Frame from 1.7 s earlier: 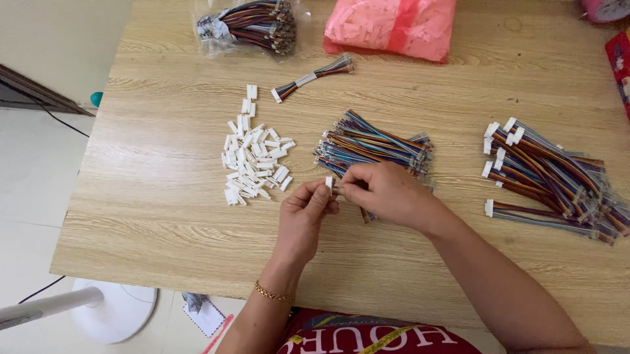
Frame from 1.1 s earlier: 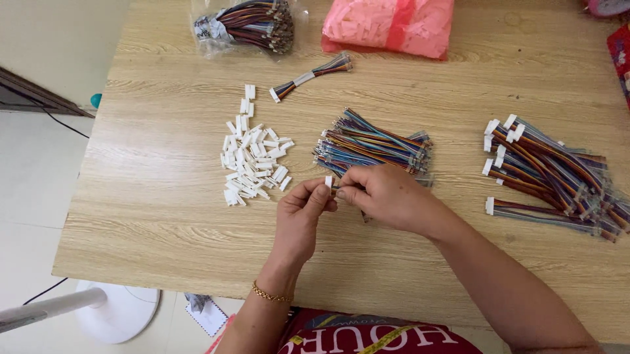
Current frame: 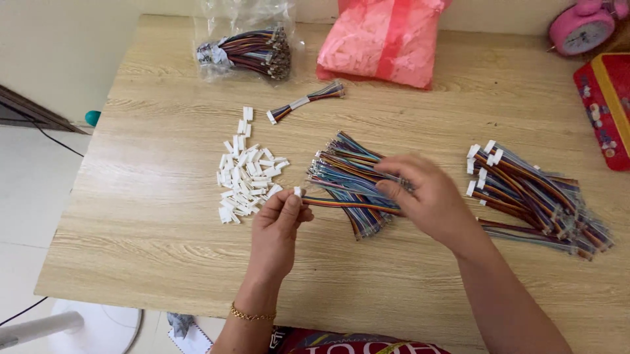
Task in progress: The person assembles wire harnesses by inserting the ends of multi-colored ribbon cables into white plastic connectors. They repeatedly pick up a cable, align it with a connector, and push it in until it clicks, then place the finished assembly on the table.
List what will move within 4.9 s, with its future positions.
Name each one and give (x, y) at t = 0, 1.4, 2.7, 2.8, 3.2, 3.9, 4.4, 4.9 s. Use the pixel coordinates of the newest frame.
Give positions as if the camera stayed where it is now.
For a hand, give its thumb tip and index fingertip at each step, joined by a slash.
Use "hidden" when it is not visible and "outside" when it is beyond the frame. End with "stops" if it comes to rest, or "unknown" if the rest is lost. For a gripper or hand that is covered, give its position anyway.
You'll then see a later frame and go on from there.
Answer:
white plastic connector: (297, 192) (283, 189) hidden hidden hidden hidden hidden hidden
brown, red and orange ribbon cable: (352, 205) (335, 203) (351, 219) (347, 216) (338, 214) (342, 216) stops
gray, purple and blue ribbon cable: hidden (338, 184) (313, 197) (314, 199) (337, 202) stops
left hand: (294, 197)/(301, 195) (276, 193)/(283, 189) (337, 203)/(343, 206) (333, 202)/(338, 205) (303, 192)/(308, 197) (332, 201)/(336, 198) (333, 201)/(334, 202) (327, 201)/(329, 200)
right hand: (383, 180)/(381, 168) (366, 195)/(363, 199) (350, 209)/(352, 211) (352, 209)/(355, 213) (373, 210)/(373, 216) (342, 203)/(340, 203) (345, 202)/(344, 203) (345, 204)/(344, 206)

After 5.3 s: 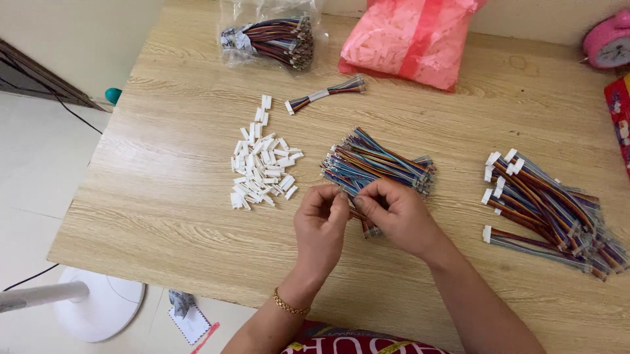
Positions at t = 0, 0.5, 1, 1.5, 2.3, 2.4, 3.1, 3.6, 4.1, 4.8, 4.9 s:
left hand: (342, 197)/(342, 195) (339, 194)/(344, 195) (337, 193)/(343, 196) (333, 210)/(337, 210) (333, 205)/(339, 209) (333, 204)/(339, 208) (332, 205)/(338, 210) (334, 205)/(340, 209) stops

